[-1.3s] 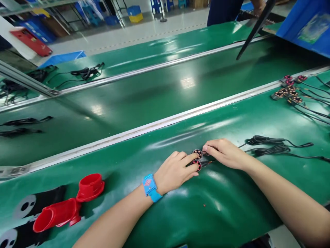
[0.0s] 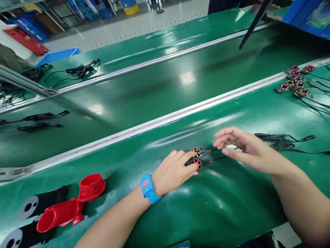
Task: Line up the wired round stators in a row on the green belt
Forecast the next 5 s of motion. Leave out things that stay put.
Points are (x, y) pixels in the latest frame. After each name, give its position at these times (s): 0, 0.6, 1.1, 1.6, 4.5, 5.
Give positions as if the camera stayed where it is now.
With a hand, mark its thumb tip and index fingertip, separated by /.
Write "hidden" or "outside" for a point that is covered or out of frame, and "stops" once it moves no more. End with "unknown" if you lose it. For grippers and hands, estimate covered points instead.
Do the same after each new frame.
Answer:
right hand: (220, 153)/(212, 140) (208, 164)/(209, 168) (211, 163)/(204, 155) (243, 150)/(241, 142) (249, 122)/(255, 117) (247, 126)/(252, 121)

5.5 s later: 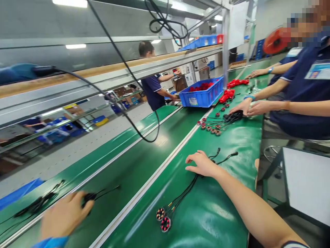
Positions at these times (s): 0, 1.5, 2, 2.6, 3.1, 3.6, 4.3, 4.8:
left hand: (94, 193)/(98, 196) (137, 191)/(136, 184) unknown

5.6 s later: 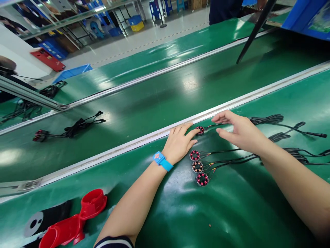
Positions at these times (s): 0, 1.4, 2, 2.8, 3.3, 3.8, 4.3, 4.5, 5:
pink wired round stator: (200, 130) (190, 138) (188, 138) (193, 141) (192, 146) stops
left hand: (196, 141)/(198, 131) (197, 145)/(193, 135) (191, 142)/(189, 140) (196, 146)/(193, 140) (194, 149)/(192, 149) (194, 153)/(192, 150) (196, 147)/(195, 146) (196, 148)/(195, 148) (195, 159)/(191, 148)
right hand: (216, 131)/(212, 123) (202, 134)/(198, 129) (200, 138)/(196, 133) (202, 135)/(199, 136) (201, 145)/(194, 134) (203, 135)/(197, 130) (204, 133)/(198, 130) stops

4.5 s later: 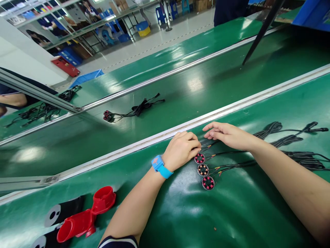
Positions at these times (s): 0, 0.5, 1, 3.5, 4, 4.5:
pink wired round stator: (108, 118) (108, 118) (108, 118) hidden (187, 136) (188, 137)
pink wired round stator: (107, 113) (107, 113) (107, 113) hidden (186, 127) (187, 127)
left hand: (201, 149)/(200, 149) (200, 160)/(196, 149) (200, 166)/(197, 154) (196, 129)/(190, 123) (188, 141)/(189, 136) (190, 140)/(190, 138)

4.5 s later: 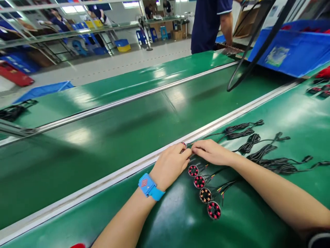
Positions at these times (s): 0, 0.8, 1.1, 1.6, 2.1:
left hand: (186, 159)/(186, 157) (193, 164)/(186, 162) (190, 158)/(185, 154) (184, 154)/(184, 143) (187, 155)/(187, 145)
right hand: (194, 150)/(194, 156) (200, 152)/(188, 145) (206, 152)/(191, 146) (193, 150)/(187, 144) (194, 144)/(191, 147)

